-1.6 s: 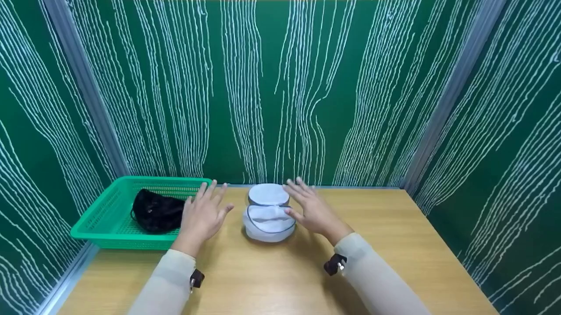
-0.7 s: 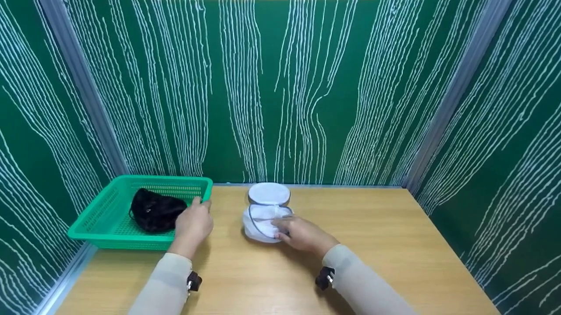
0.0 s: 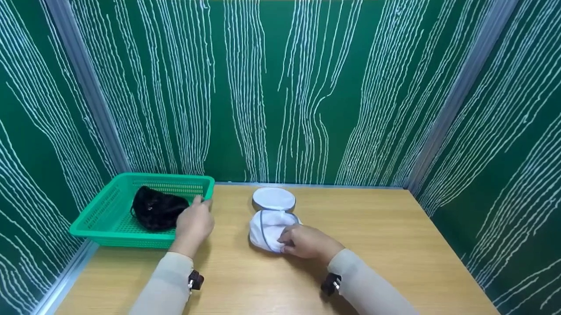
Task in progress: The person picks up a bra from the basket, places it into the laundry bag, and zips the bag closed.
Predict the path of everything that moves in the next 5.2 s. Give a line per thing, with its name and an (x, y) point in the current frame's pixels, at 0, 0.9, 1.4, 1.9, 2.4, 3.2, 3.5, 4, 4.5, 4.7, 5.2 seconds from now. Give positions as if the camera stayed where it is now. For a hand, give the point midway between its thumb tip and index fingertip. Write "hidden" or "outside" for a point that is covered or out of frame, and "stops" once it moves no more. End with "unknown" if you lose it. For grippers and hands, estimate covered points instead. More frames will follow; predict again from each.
black bra: (159, 209) (159, 209) (159, 209) (159, 209) (159, 209) (168, 210) (171, 209) (173, 212) (176, 206) (177, 202) (179, 181)
white round mesh laundry bag: (272, 226) (272, 236) stops
left hand: (219, 203) (220, 201) (222, 201) (191, 187) (166, 188) (166, 213) (170, 216) (170, 200) (173, 191) (175, 185) (179, 163)
right hand: (292, 247) (293, 257) (294, 259) (293, 245) (303, 211) (308, 221) (307, 226) (306, 226) (307, 224) stops

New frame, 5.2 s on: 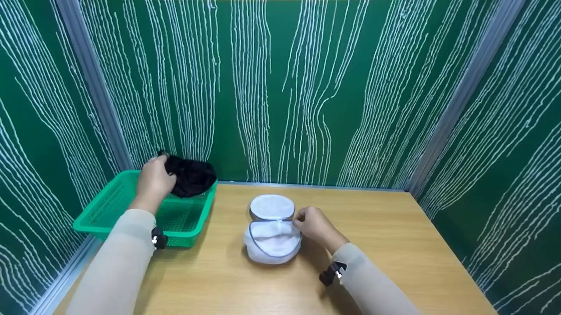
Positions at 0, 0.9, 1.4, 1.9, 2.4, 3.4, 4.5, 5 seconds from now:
black bra: (188, 176) (261, 198) (275, 224) (283, 229) (279, 233) (275, 230) (268, 229) (268, 229)
left hand: (182, 161) (252, 182) (272, 209) (291, 233) (282, 243) (273, 242) (258, 206) (258, 206)
right hand: (305, 223) (303, 222) (303, 222) (302, 223) (300, 220) (303, 207) (309, 206) (307, 201)

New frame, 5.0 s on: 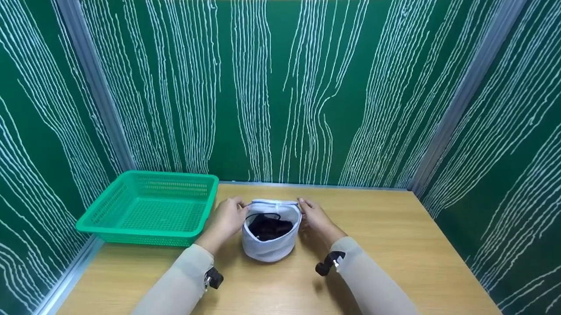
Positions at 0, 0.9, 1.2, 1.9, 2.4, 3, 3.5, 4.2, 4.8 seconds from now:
left hand: (260, 206) (257, 207) (259, 206) (258, 204) (257, 206) (261, 206) (272, 196) (277, 200) (278, 203)
right hand: (308, 201) (307, 196) (309, 190) (312, 188) (308, 207) (305, 207) (304, 210) (300, 197) (290, 205)

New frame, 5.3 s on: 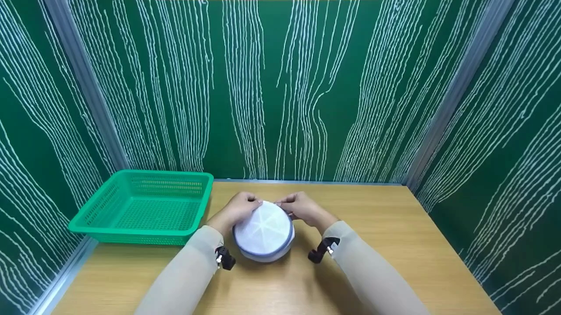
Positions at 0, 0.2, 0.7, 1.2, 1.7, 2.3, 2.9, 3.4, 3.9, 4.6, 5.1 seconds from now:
left hand: (272, 201) (272, 202) (269, 199) (256, 200) (266, 190) (282, 194) (280, 193) (266, 199) (259, 201) (283, 190) (283, 196)
right hand: (286, 204) (287, 204) (292, 200) (300, 197) (295, 196) (291, 195) (295, 196) (300, 198) (300, 199) (294, 197) (294, 197)

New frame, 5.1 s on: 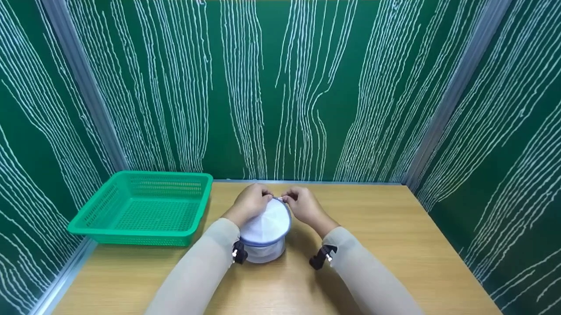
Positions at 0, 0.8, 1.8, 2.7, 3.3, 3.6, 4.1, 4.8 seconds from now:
left hand: (283, 196) (274, 194) (263, 197) (283, 198) (277, 197) (274, 197) (264, 199) (272, 195)

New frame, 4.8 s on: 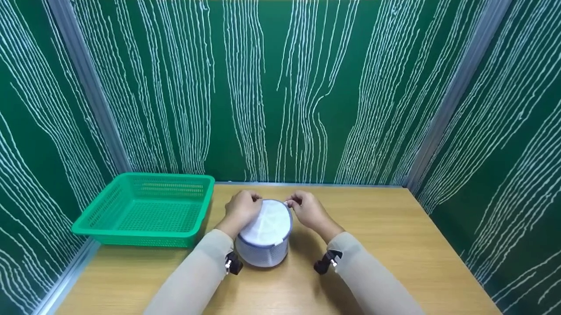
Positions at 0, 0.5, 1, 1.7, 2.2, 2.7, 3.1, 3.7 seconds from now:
left hand: (272, 197) (281, 197) (277, 202) (262, 202) (265, 200) (278, 201) (278, 203) (269, 203)

